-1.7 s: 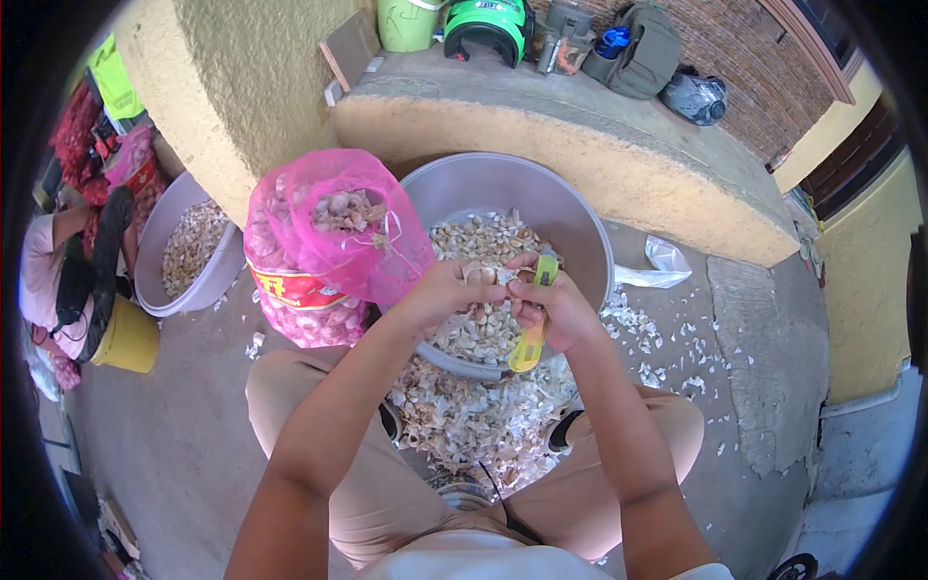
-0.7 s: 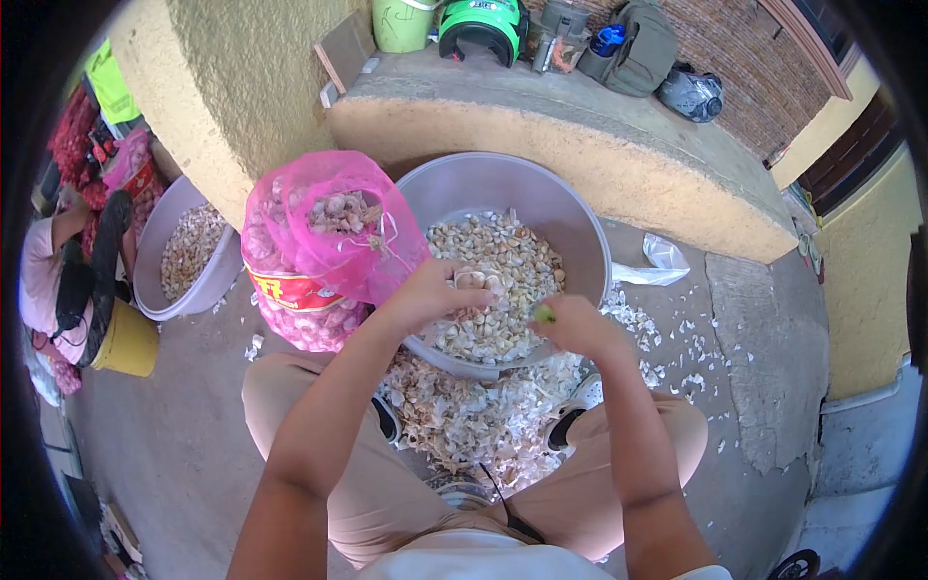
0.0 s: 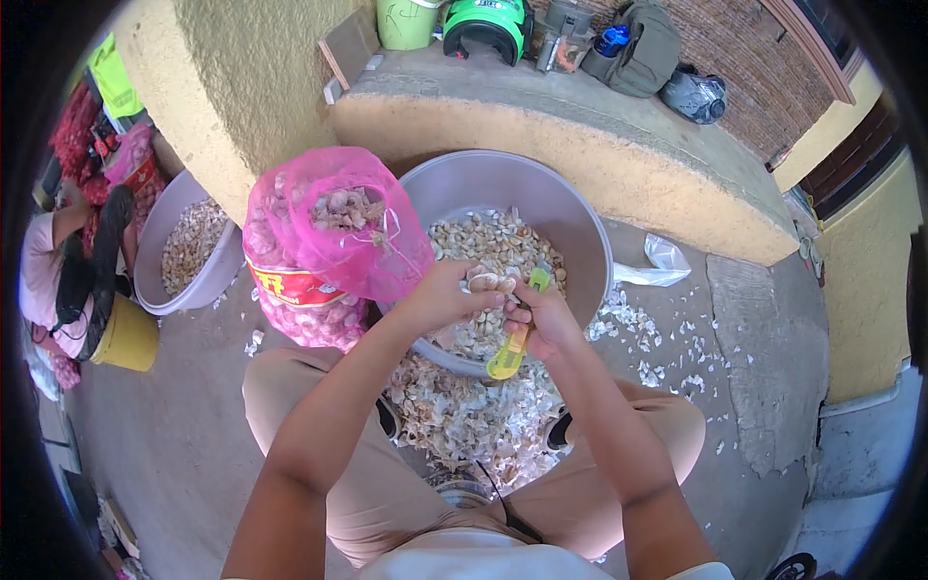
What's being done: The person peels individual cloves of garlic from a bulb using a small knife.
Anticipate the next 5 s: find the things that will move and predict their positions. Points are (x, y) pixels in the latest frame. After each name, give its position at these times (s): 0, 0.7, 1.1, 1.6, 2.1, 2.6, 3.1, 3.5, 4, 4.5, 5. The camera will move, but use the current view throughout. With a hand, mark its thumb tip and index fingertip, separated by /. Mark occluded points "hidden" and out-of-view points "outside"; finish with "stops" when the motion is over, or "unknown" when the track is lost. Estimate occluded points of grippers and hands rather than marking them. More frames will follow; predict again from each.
yellow-green utility knife: (521, 325) (526, 340) (533, 322) (530, 306) (525, 313) (526, 307) (524, 306) (538, 310) (527, 300) (527, 299) (499, 307)
garlic bulb: (489, 281) (460, 254) (471, 268) (486, 281) (495, 286) (495, 293) (488, 290) (473, 292) (475, 289) (485, 281) (478, 295)
left hand: (499, 302)/(497, 287) (478, 260)/(468, 243) (492, 276)/(479, 265) (498, 275)/(497, 280) (495, 278)/(496, 285) (495, 271)/(508, 277) (504, 276)/(515, 289) (484, 252)/(493, 289) (469, 245)/(492, 278) (503, 280)/(500, 261) (483, 330)/(491, 262)
right hand: (515, 278)/(511, 284) (494, 321)/(500, 328) (532, 347)/(531, 327) (495, 292)/(501, 278) (502, 275)/(504, 276) (509, 276)/(512, 283) (507, 278)/(507, 278) (531, 262)/(525, 270) (495, 290)/(499, 274) (492, 292)/(507, 264) (474, 312)/(487, 275)

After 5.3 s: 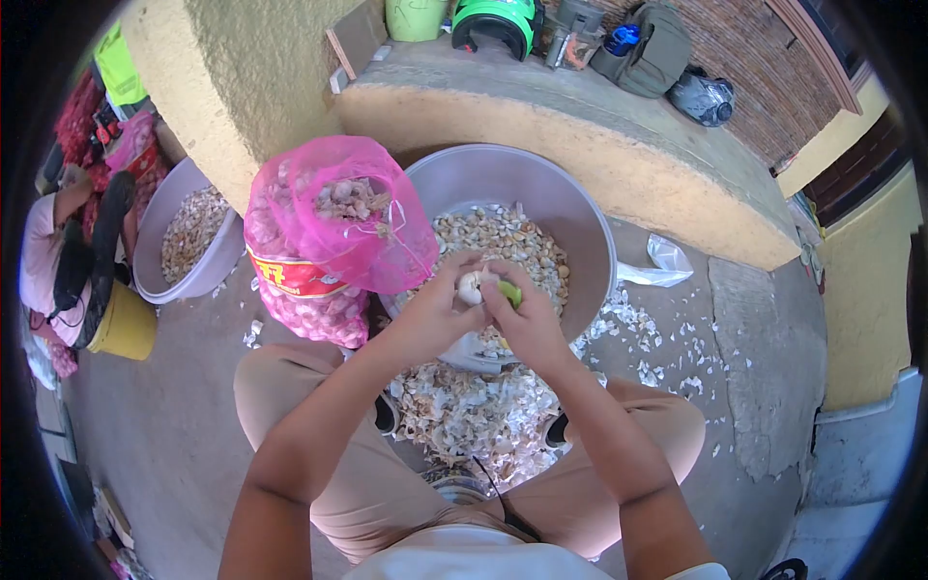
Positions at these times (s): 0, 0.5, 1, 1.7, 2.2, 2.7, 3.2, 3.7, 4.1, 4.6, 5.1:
yellow-green utility knife: (509, 294) (510, 321) (523, 316) (521, 314) (546, 298) (528, 313) (526, 306) (551, 296) (520, 300) (534, 296) (530, 300)
garlic bulb: (473, 287) (484, 281) (483, 273) (469, 291) (474, 287) (482, 292) (481, 304) (468, 279) (488, 284) (495, 270) (494, 270)
left hand: (489, 310)/(480, 258) (488, 305)/(477, 266) (483, 284)/(497, 277) (498, 296)/(492, 297) (486, 264)/(493, 293) (491, 273)/(495, 290) (483, 261)/(496, 287) (461, 247)/(482, 262) (493, 257)/(493, 255) (505, 275)/(499, 259) (500, 267)/(497, 274)
right hand: (484, 293)/(486, 273) (489, 275)/(489, 269) (508, 275)/(505, 269) (488, 312)/(491, 285) (526, 269)/(528, 248) (500, 284)/(502, 293) (507, 281)/(511, 286) (527, 261)/(539, 241) (486, 299)/(491, 281) (504, 274)/(514, 266) (506, 269)/(502, 268)

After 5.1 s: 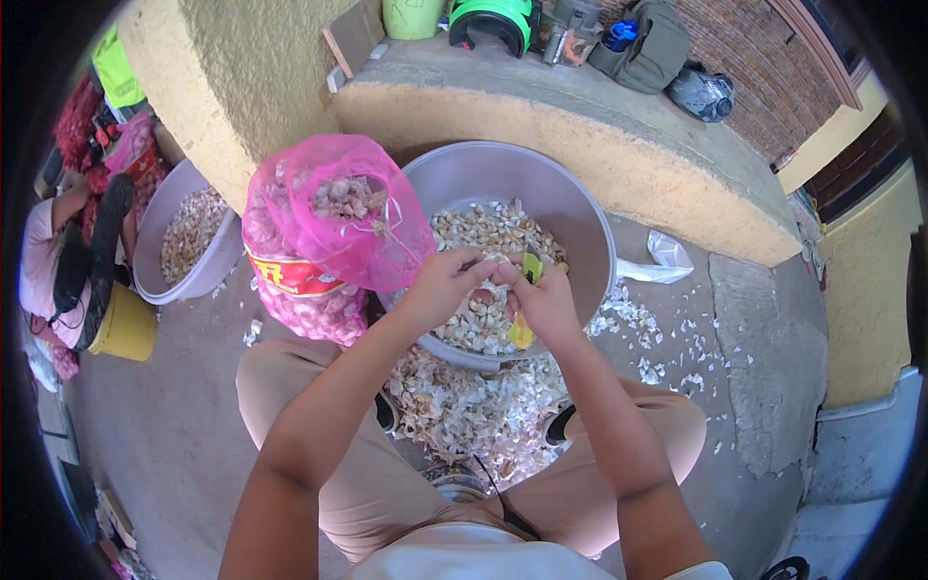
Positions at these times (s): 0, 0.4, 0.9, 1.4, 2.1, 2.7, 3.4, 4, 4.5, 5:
yellow-green utility knife: (526, 297) (534, 300) (538, 299) (545, 299) (542, 307) (522, 321) (513, 334) (525, 317) (526, 329) (511, 338)
garlic bulb: (490, 267) (497, 269) (495, 269) (500, 269) (500, 284) (492, 294) (497, 280) (502, 277) (496, 300) (453, 346)
left hand: (495, 264)/(493, 271) (492, 258)/(499, 263) (486, 264)/(490, 265) (495, 262)/(495, 234) (503, 278)/(503, 290) (501, 273)/(513, 289) (511, 285)/(489, 291) (508, 277)/(491, 291) (503, 284)/(486, 296) (510, 283)/(511, 304)
right hand: (502, 266)/(498, 264) (522, 258)/(508, 262) (518, 262)/(503, 260) (514, 272)/(508, 267) (509, 278)/(510, 268) (518, 269)/(511, 276) (510, 273)/(507, 277) (491, 297)/(497, 275) (488, 317)/(494, 326) (471, 359)/(479, 354)

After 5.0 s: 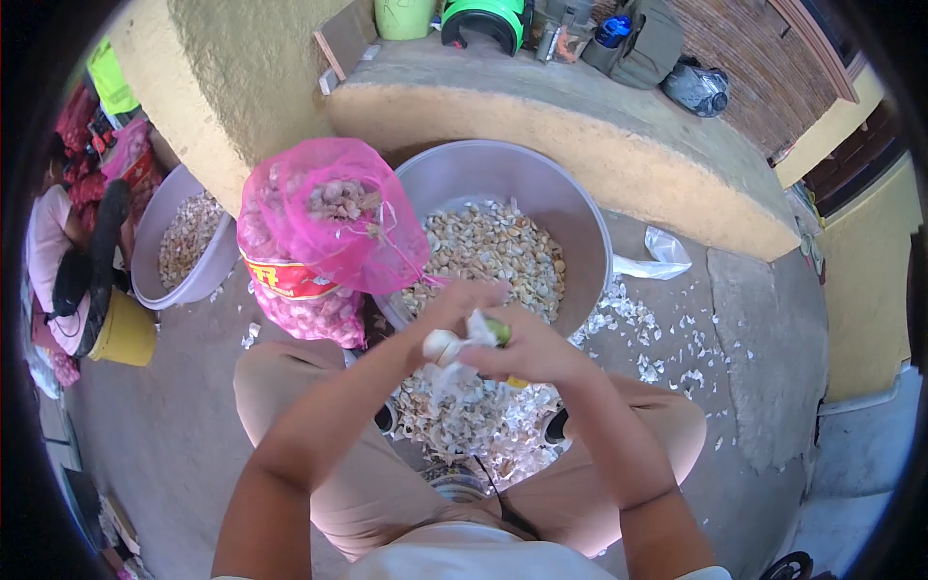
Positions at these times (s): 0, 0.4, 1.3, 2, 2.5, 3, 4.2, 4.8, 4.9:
yellow-green utility knife: (502, 338) (532, 323) (511, 305) (513, 283) (524, 315) (546, 299) (574, 281) (528, 260) (525, 262)
garlic bulb: (444, 347) (492, 275) (468, 248) (485, 268) (485, 275) hidden hidden hidden hidden
left hand: (501, 282)/(503, 303) (472, 255)/(482, 259) (467, 248)/(469, 235) (484, 284)/(486, 259) (472, 270)/(482, 253) (449, 282)/(451, 250) (279, 191)/(280, 183) (314, 191)/(312, 178) (315, 191)/(312, 178)
right hand: (462, 359)/(470, 355) (507, 289)/(504, 295) (484, 319)/(496, 302) (487, 271)/(482, 265) (513, 263)/(495, 282) (530, 253)/(532, 248) (568, 256)/(551, 253) (532, 270)/(519, 265) (528, 269)/(516, 265)

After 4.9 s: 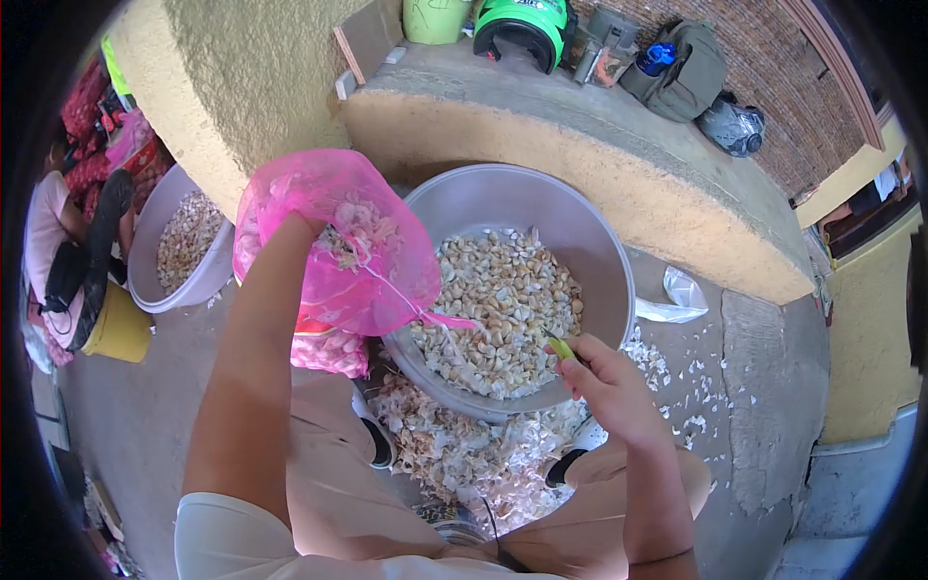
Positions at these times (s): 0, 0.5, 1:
yellow-green utility knife: (564, 351) (555, 354) (550, 394)
left hand: (322, 210)/(321, 194) (325, 210)/(325, 187) (337, 261)/(332, 238)
right hand: (567, 362)/(552, 351) (557, 370)/(551, 357) (546, 404)/(533, 399)

